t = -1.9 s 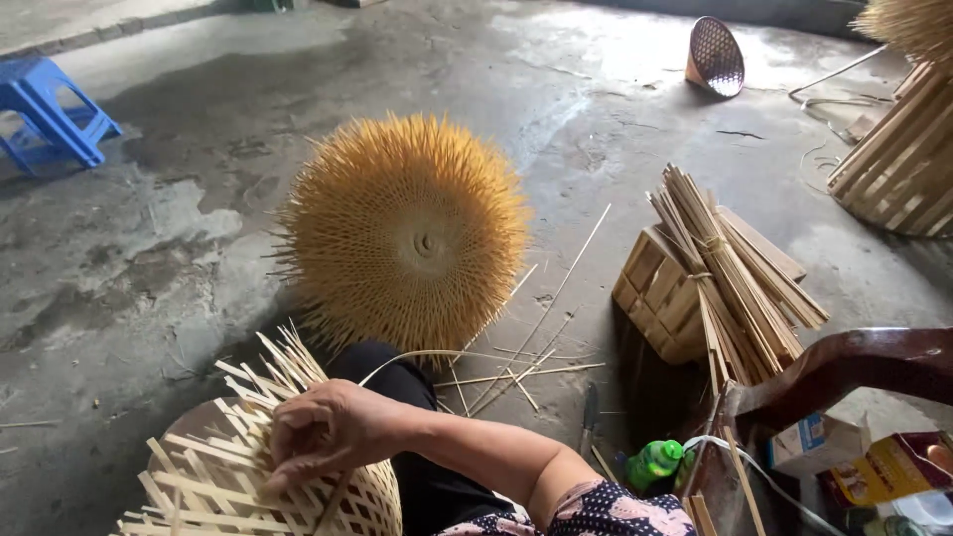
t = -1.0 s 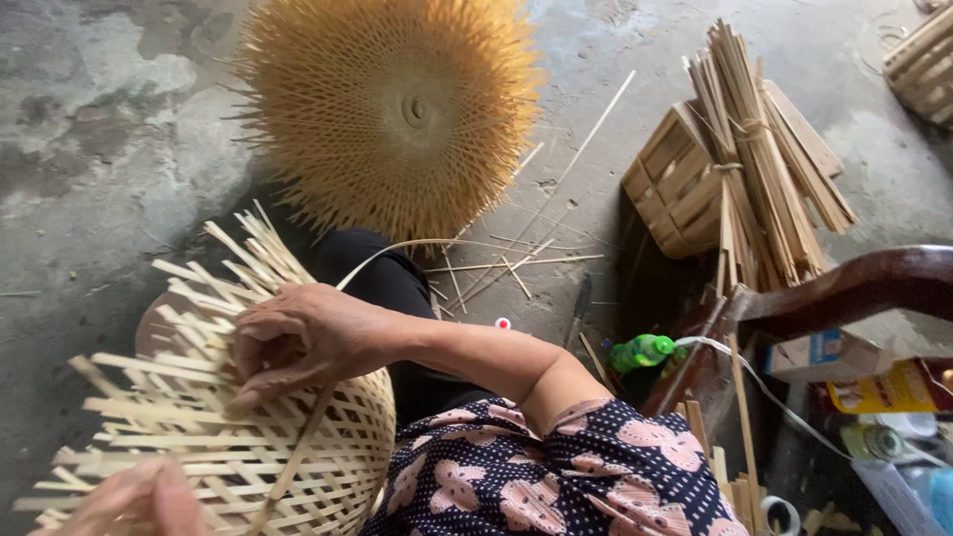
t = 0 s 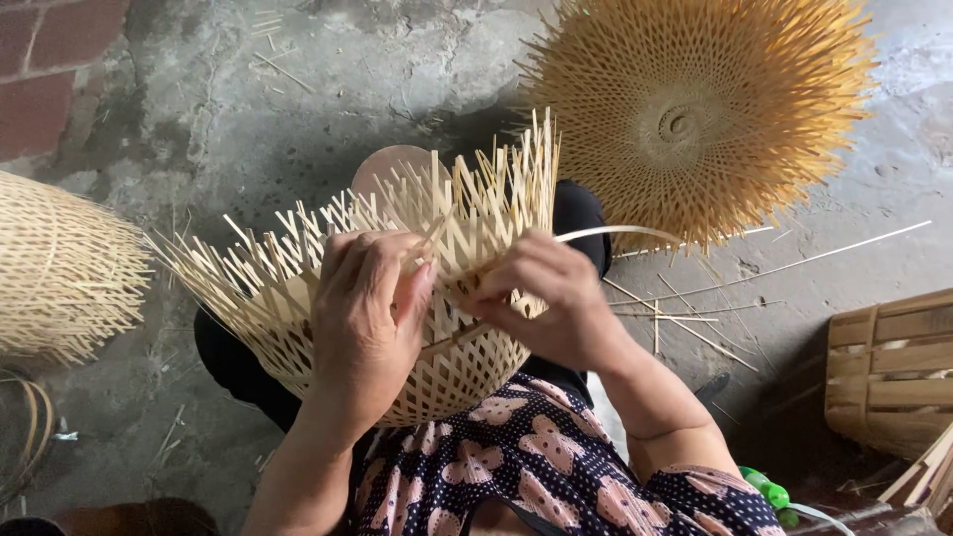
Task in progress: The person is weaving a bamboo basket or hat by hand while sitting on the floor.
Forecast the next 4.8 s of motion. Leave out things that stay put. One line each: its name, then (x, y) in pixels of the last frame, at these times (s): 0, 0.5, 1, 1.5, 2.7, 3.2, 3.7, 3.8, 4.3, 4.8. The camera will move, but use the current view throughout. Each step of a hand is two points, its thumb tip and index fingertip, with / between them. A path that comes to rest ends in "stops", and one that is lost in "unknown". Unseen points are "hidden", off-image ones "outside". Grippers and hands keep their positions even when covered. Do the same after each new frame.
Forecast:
half-woven bamboo basket: (402, 305) (394, 308) (390, 307) (408, 307) (395, 303) (379, 297) (400, 287) (406, 287) (388, 298) (373, 304)
long thin bamboo weaving strip: (588, 232) (588, 222) (589, 230) (612, 229) (571, 242) (571, 242) (571, 242) (571, 242) (608, 246) (642, 302)
left hand: (434, 269)/(416, 250) (439, 273)/(417, 250) (432, 273)/(415, 242) (425, 281)/(408, 233) (449, 274)/(375, 221) (241, 365)/(180, 346) (248, 351)/(219, 337) (220, 348)/(185, 342) (422, 317)/(405, 293) (424, 317)/(400, 315)
right hand: (473, 303)/(489, 291) (472, 286)/(473, 249) (445, 275)/(461, 254) (460, 293)/(466, 274) (598, 276)/(595, 285) (562, 221)/(542, 187) (536, 255)/(545, 206) (539, 242)/(547, 205) (487, 271)/(471, 227) (447, 299)/(442, 252)

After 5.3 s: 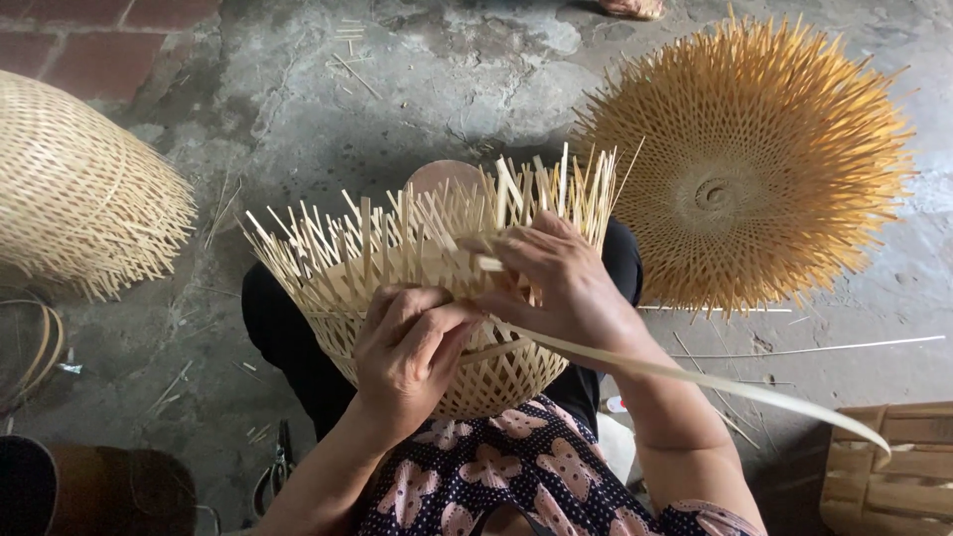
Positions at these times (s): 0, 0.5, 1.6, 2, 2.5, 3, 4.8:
half-woven bamboo basket: (444, 295) (435, 290) (457, 292) (464, 300) (465, 300) (456, 302) (575, 295)
long thin bamboo weaving strip: (685, 375) (715, 344) (676, 232) (671, 236) (673, 236) (662, 235) (769, 248)
left hand: (480, 319)/(467, 311) (474, 310)/(457, 294) (469, 321)/(465, 312) (458, 313)/(452, 290) (481, 315)/(452, 308) (440, 296)/(426, 287) unknown
right hand: (475, 306)/(467, 244) (487, 331)/(497, 304) (564, 283)/(588, 278) (566, 296)/(586, 288) (563, 288)/(581, 288) (559, 286)/(584, 286) (574, 307)/(572, 301)

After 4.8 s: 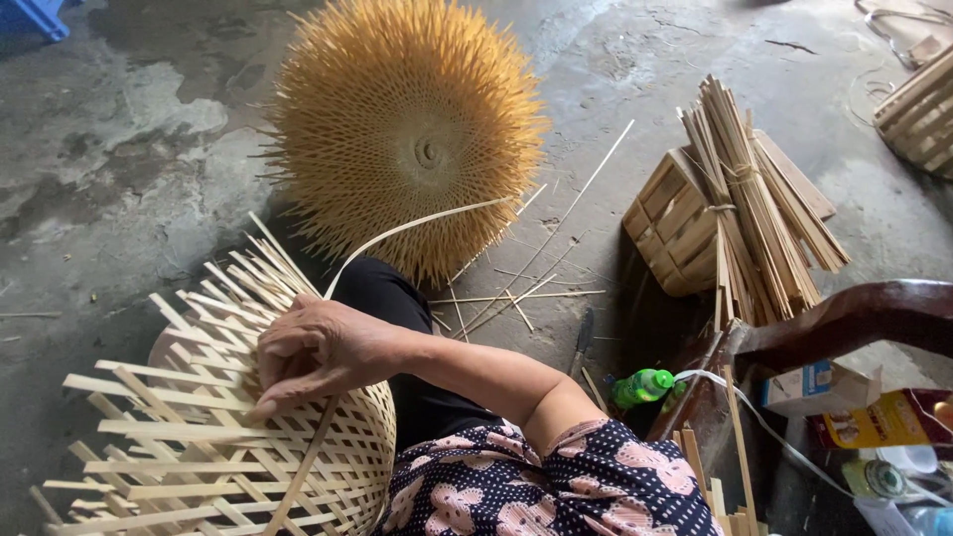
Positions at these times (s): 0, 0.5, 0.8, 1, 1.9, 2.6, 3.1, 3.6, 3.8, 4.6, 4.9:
half-woven bamboo basket: (238, 424) (234, 440) (225, 447) (221, 451) (181, 509) (196, 500) (185, 508) (182, 514) (191, 505) (180, 509) (179, 506)
long thin bamboo weaving strip: (387, 234) (375, 233) (360, 236) (359, 236) (277, 317) (278, 325) (281, 321) (274, 326) (279, 317) (283, 315) (290, 307)
right hand: (271, 417)/(283, 402) (272, 412)/(280, 398) (264, 417)/(276, 402) (267, 412)/(281, 392) (284, 385)/(316, 356) (284, 382)/(315, 355) (284, 378)/(314, 356) (280, 385)/(312, 361) stops

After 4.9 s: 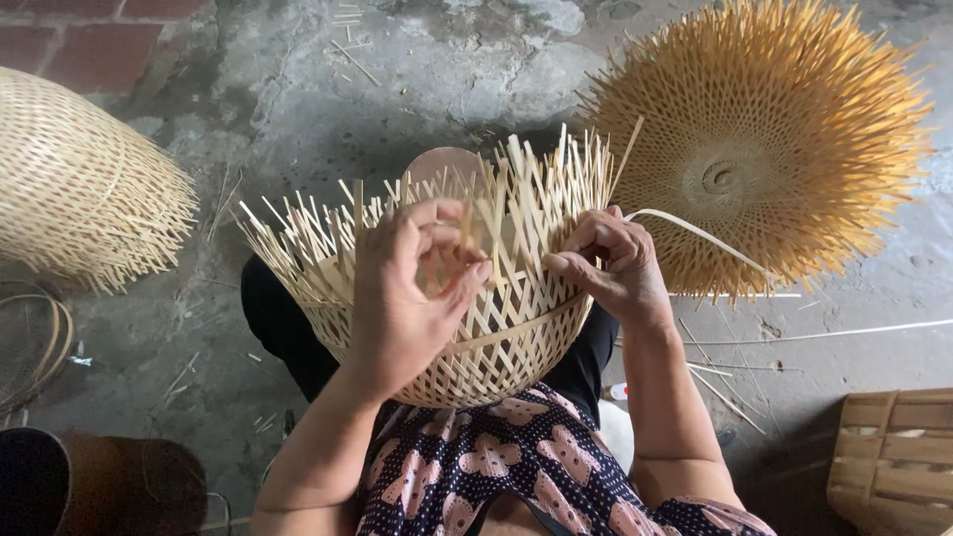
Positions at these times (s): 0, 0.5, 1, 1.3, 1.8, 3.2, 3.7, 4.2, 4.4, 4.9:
half-woven bamboo basket: (447, 283) (445, 286) (445, 288) (444, 294) (430, 292) (492, 236) (529, 238) (440, 258) (441, 265) (429, 281)
long thin bamboo weaving strip: (670, 219) (669, 217) (667, 222) (651, 225) (667, 248) (585, 241) (585, 241) (585, 241) (585, 241) (645, 276)
left hand: (497, 267)/(468, 229) (495, 254)/(481, 237) (504, 249)/(488, 192) (399, 305)/(376, 284) (414, 341)/(366, 308) unknown
right hand: (548, 262)/(575, 268) (544, 263)/(574, 266) (544, 264)/(577, 269) (546, 270)/(576, 271) (558, 259)/(584, 263) (587, 254)/(585, 208) (577, 305)/(598, 213) (558, 293)/(579, 205) (564, 293)/(586, 203) (543, 254)/(546, 236)

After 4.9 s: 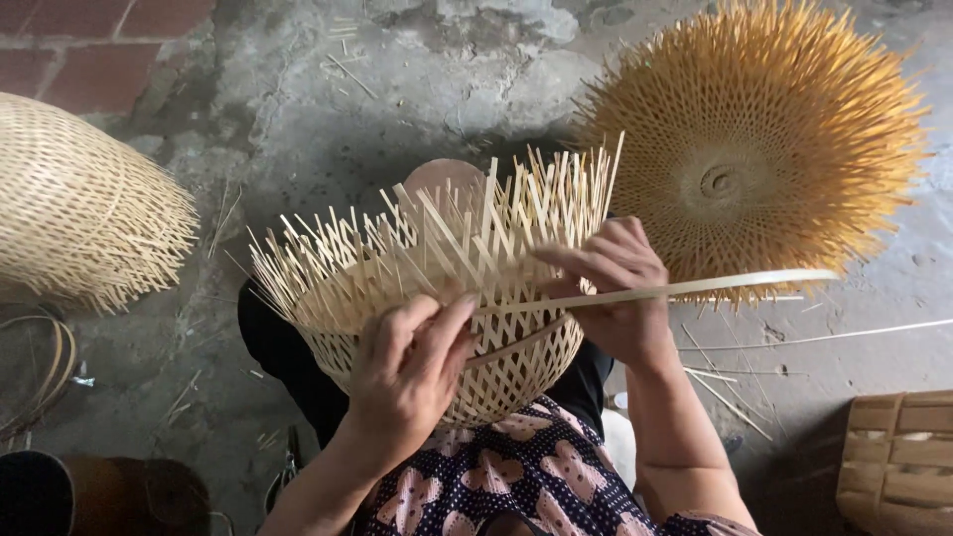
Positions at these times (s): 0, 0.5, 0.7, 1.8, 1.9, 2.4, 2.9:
half-woven bamboo basket: (439, 305) (438, 316) (457, 328) (433, 307) (438, 303) (451, 310) (456, 287)
long thin bamboo weaving strip: (655, 292) (665, 327) (644, 320) (649, 268) (723, 231) (538, 298) hidden
left hand: (480, 332)/(462, 306) (479, 323)/(458, 323) (499, 328)/(472, 328) (487, 317)/(481, 300) (487, 312)/(477, 296) (454, 327)/(454, 317) (499, 445)/(467, 353)
right hand: (553, 275)/(555, 257) (482, 312)/(490, 285) (499, 318)/(506, 285) (518, 328)/(523, 296) (551, 280)/(563, 249) (556, 291)/(578, 286) (565, 275)/(582, 266)

